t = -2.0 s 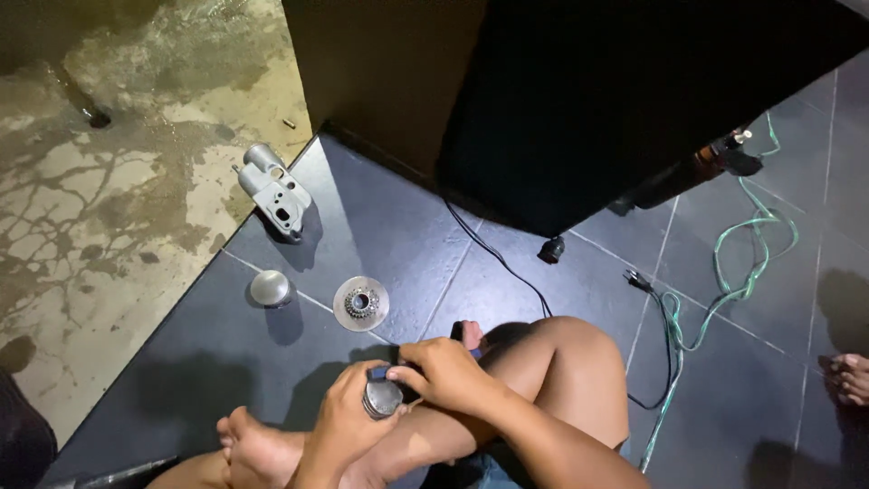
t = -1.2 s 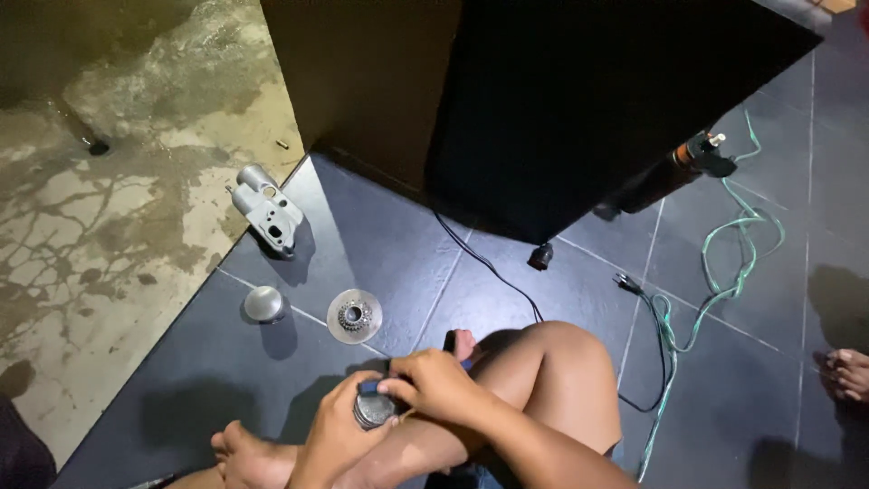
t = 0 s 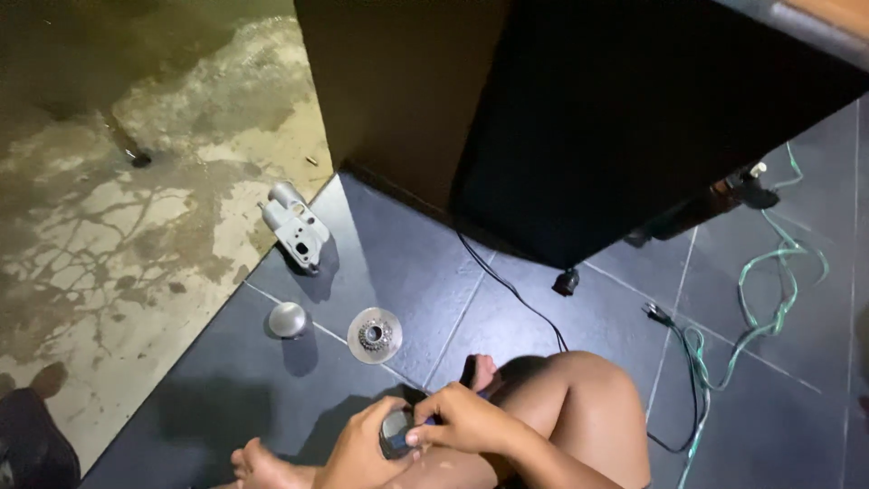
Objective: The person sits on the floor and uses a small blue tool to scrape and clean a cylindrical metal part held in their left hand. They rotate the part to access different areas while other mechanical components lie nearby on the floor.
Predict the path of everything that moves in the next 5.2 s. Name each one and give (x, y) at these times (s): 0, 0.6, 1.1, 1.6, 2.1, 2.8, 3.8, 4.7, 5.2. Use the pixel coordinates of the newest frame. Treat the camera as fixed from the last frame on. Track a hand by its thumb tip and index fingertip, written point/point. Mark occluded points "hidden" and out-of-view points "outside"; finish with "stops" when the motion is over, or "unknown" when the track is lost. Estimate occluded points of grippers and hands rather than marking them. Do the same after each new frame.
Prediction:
small blue brush tool: (413, 433) (403, 419) (406, 439) (402, 414) (412, 448) (400, 405) (415, 397) (408, 435) (409, 435)
right hand: (411, 436)/(421, 429) (409, 423)/(420, 419) (411, 444)/(421, 433) (407, 417)/(419, 408) (409, 454)/(418, 449) (406, 406)/(416, 400) (413, 404)/(431, 408) (405, 444)/(419, 439) (406, 445)/(420, 441)

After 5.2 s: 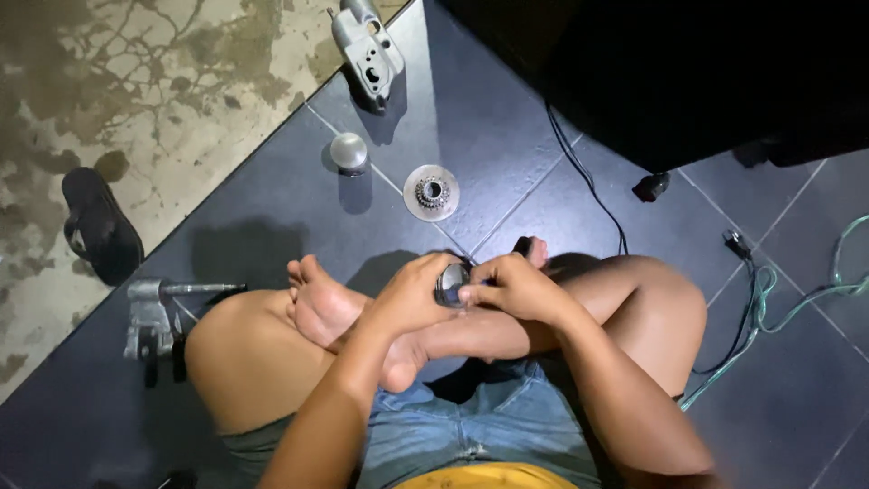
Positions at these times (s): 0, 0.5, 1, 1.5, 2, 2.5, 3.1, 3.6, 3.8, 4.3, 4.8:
cylindrical metal piston: (452, 284) (452, 282) (453, 284) (453, 280) (441, 258) (438, 261) (437, 264) (434, 276) stops
small blue brush tool: (467, 289) (468, 292) (469, 292) (472, 284) (486, 256) (470, 266) (467, 275) (488, 254) (473, 277) (477, 257) (466, 279)
left hand: (463, 309)/(460, 261) (463, 303)/(457, 261) (465, 308)/(459, 265) (468, 308)/(455, 263) (455, 276)/(442, 233) (459, 283)/(444, 235) (448, 289)/(442, 241) (432, 290)/(447, 248) (437, 288)/(446, 243) (415, 264)/(447, 235) (421, 275)/(447, 242)
right hand: (464, 296)/(475, 298) (467, 288)/(481, 290) (467, 298)/(481, 300) (468, 290)/(485, 296) (489, 258)/(497, 262) (469, 272)/(474, 270) (468, 279)/(477, 278) (479, 260)/(493, 257) (462, 285)/(476, 278) (479, 262)/(489, 262) (452, 289)/(468, 279)

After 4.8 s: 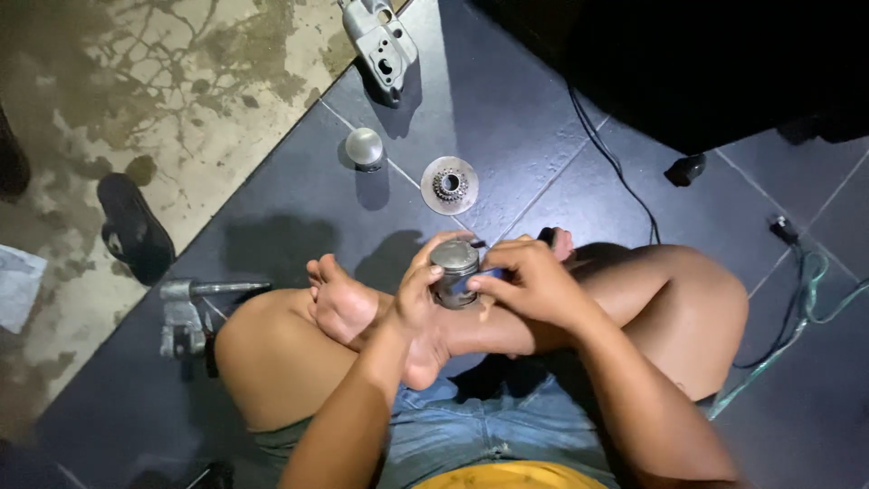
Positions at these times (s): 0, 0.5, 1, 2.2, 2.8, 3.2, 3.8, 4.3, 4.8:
small blue brush tool: (485, 276) (506, 255) (478, 264) (491, 258) (499, 260) (500, 256) (488, 265) (503, 254) (495, 264)
left hand: (439, 272)/(465, 237) (439, 259)/(461, 235) (435, 249)/(457, 239) (441, 249)/(457, 234) (431, 252)/(459, 239) (442, 250)/(464, 236) (445, 254)/(458, 234) (447, 258)/(456, 225) (450, 260)/(455, 224)
right hand: (471, 286)/(487, 275) (493, 261)/(512, 259) (468, 272)/(488, 267) (482, 266)/(502, 266) (491, 267)/(503, 262) (493, 263)/(508, 264) (477, 271)/(496, 264) (493, 262)/(511, 258) (484, 273)/(499, 270)

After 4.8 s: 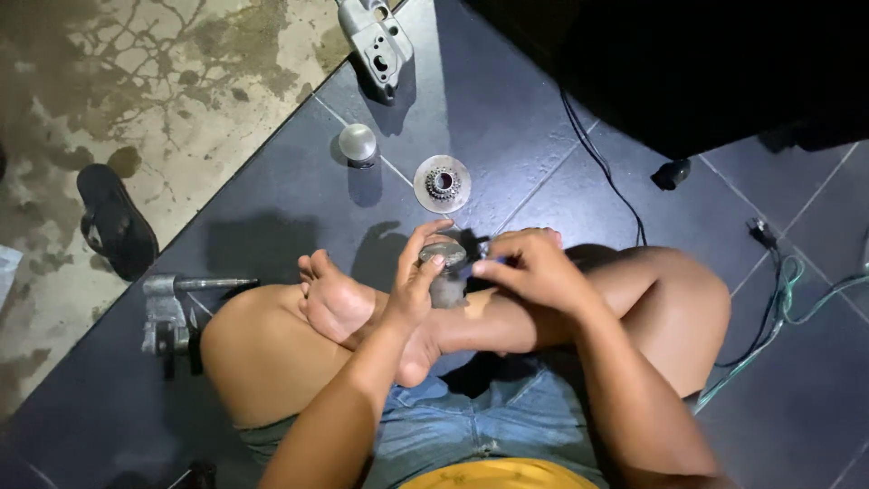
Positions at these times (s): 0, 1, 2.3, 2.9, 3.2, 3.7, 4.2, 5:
small blue brush tool: (489, 262) (496, 245) (492, 245) (493, 244) (489, 245) (474, 262) (497, 255) (489, 263)
left hand: (444, 258)/(449, 223) (438, 252)/(445, 219) (428, 247)/(435, 214) (419, 243)/(437, 215) (414, 247)/(437, 214) (433, 246)/(436, 215) (440, 252)/(444, 221) (441, 252)/(457, 229)
right hand: (478, 271)/(493, 268) (486, 252)/(501, 253) (482, 251)/(497, 253) (481, 247)/(497, 253) (476, 249)/(495, 251) (462, 268)/(488, 266) (490, 261)/(517, 263) (476, 271)/(491, 265)

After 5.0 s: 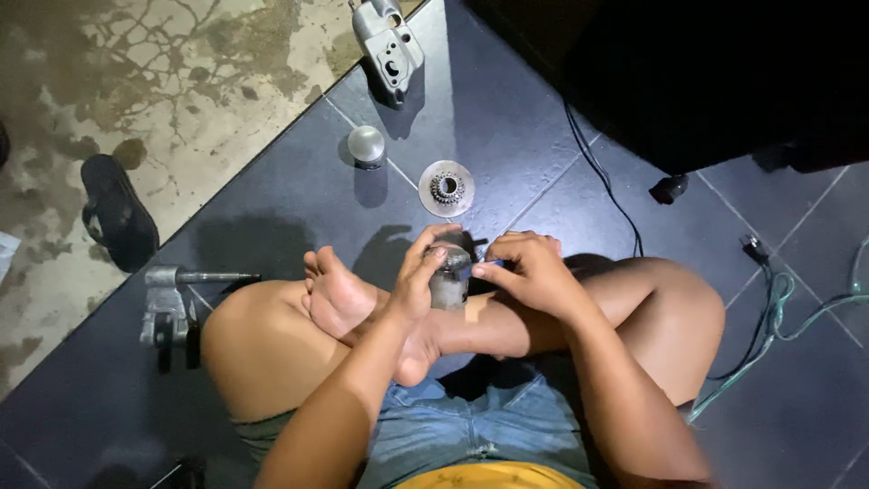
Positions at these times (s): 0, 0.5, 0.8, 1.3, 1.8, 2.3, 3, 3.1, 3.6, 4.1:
small blue brush tool: (489, 265) (497, 264) (500, 262) (482, 270) (498, 258) (484, 273) (486, 269) (500, 256) (474, 274) (494, 255)
right hand: (476, 272)/(491, 266) (488, 269)/(498, 268) (492, 266)/(506, 269) (471, 278)/(491, 270) (491, 262)/(509, 262) (471, 283)/(496, 275) (474, 279)/(494, 270) (488, 263)/(506, 257) (461, 284)/(485, 276) (483, 262)/(504, 257)

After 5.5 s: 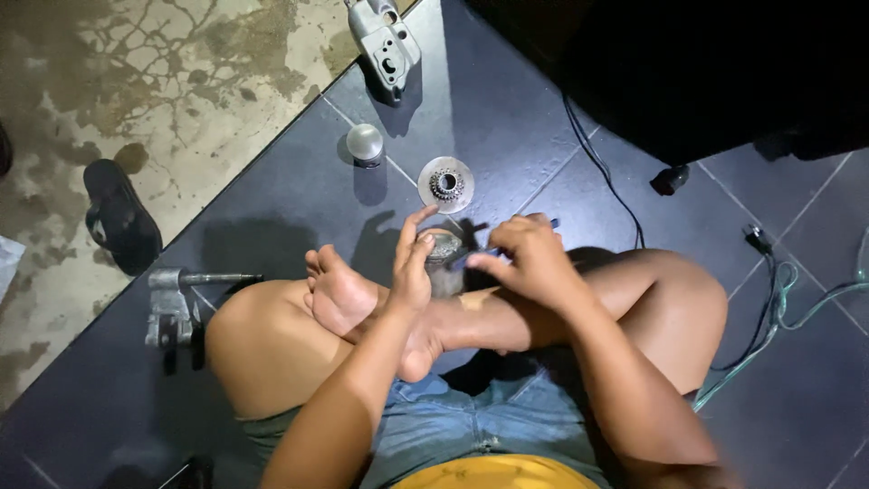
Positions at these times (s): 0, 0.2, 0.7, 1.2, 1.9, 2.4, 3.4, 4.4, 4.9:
small blue brush tool: (485, 253) (490, 243) (474, 264) (490, 249) (486, 257) (500, 254) (505, 249) (493, 258) (491, 261)
left hand: (431, 241)/(436, 209) (431, 242)/(434, 210) (435, 242)/(437, 212) (437, 238)/(438, 212) (442, 248)/(447, 211) (444, 254)/(455, 227) (449, 249)/(447, 217) stops
right hand: (470, 265)/(495, 251) (473, 251)/(501, 246) (459, 274)/(481, 265) (475, 255)/(498, 249) (472, 263)/(498, 254) (486, 263)/(505, 257) (488, 256)/(512, 250) (477, 267)/(504, 258) (475, 271)/(507, 264)

